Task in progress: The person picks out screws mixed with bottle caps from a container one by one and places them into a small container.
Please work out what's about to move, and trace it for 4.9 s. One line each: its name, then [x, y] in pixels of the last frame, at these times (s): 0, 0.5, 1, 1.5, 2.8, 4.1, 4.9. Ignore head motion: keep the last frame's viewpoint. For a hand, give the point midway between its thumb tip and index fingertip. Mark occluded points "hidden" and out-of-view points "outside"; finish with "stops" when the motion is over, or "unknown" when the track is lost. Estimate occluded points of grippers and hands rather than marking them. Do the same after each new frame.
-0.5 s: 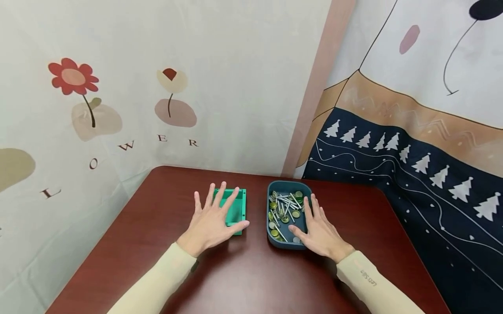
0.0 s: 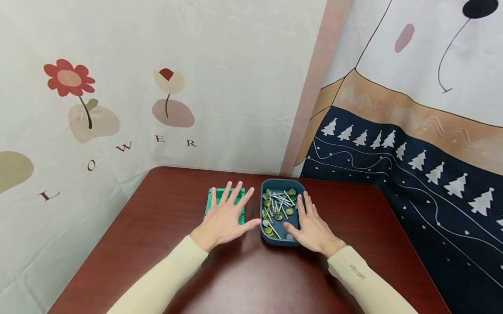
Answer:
left hand: [249, 205] [267, 199] [270, 195] [280, 197] [285, 205] [280, 201] [276, 199]

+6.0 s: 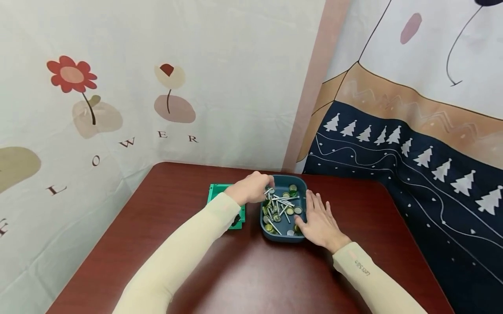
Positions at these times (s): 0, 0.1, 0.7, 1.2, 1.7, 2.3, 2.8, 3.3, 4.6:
long silver screw: [267, 191] [266, 191] [248, 185] [238, 186] [233, 188] [230, 191] [230, 194] [228, 205] [228, 205]
left hand: [263, 192] [260, 192] [244, 187] [234, 187] [227, 190] [224, 193] [224, 196] [225, 196] [256, 190]

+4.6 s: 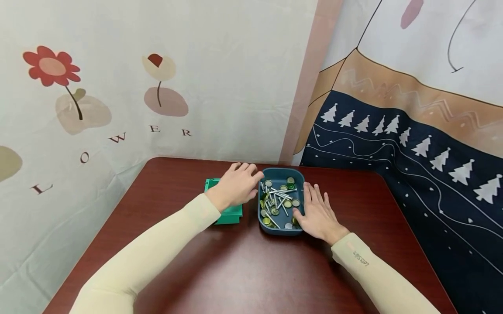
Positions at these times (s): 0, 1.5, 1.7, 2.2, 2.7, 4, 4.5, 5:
left hand: [253, 185] [276, 220] [274, 224] [275, 214] [273, 212] [271, 203] [268, 196] [262, 191]

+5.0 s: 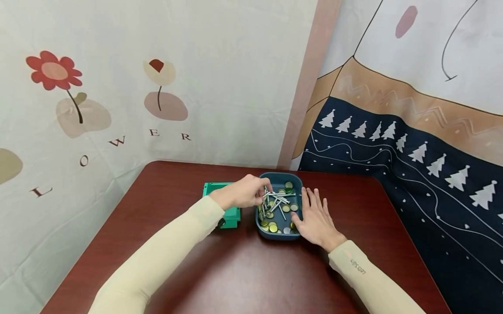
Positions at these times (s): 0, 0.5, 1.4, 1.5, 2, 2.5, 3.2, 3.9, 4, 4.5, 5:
long silver screw: [266, 194] [254, 190] [238, 187] [237, 187] [230, 188] [228, 191] [227, 195] hidden hidden hidden hidden
left hand: [260, 195] [249, 192] [233, 189] [232, 189] [225, 189] [223, 193] [222, 196] [225, 193] [225, 192] [226, 186] [237, 179]

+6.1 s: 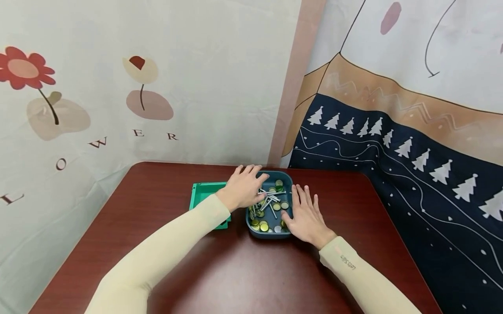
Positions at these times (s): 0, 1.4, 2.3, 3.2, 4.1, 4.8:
long silver screw: hidden hidden hidden [276, 196] [273, 191] [266, 188]
left hand: [260, 186] [274, 195] [269, 201] [265, 197] [263, 196] [261, 189]

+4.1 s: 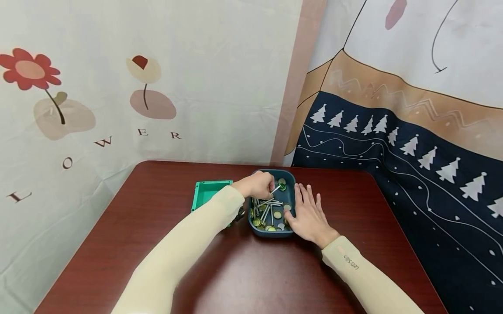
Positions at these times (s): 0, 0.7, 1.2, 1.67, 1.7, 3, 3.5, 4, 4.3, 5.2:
long silver screw: [275, 189] [269, 187] [260, 186] [252, 184] [251, 184] [230, 182] [225, 183] [220, 184] [217, 186] [219, 191]
left hand: [265, 195] [263, 188] [255, 188] [245, 186] [244, 186] [224, 184] [219, 185] [213, 186] [212, 187] [213, 192]

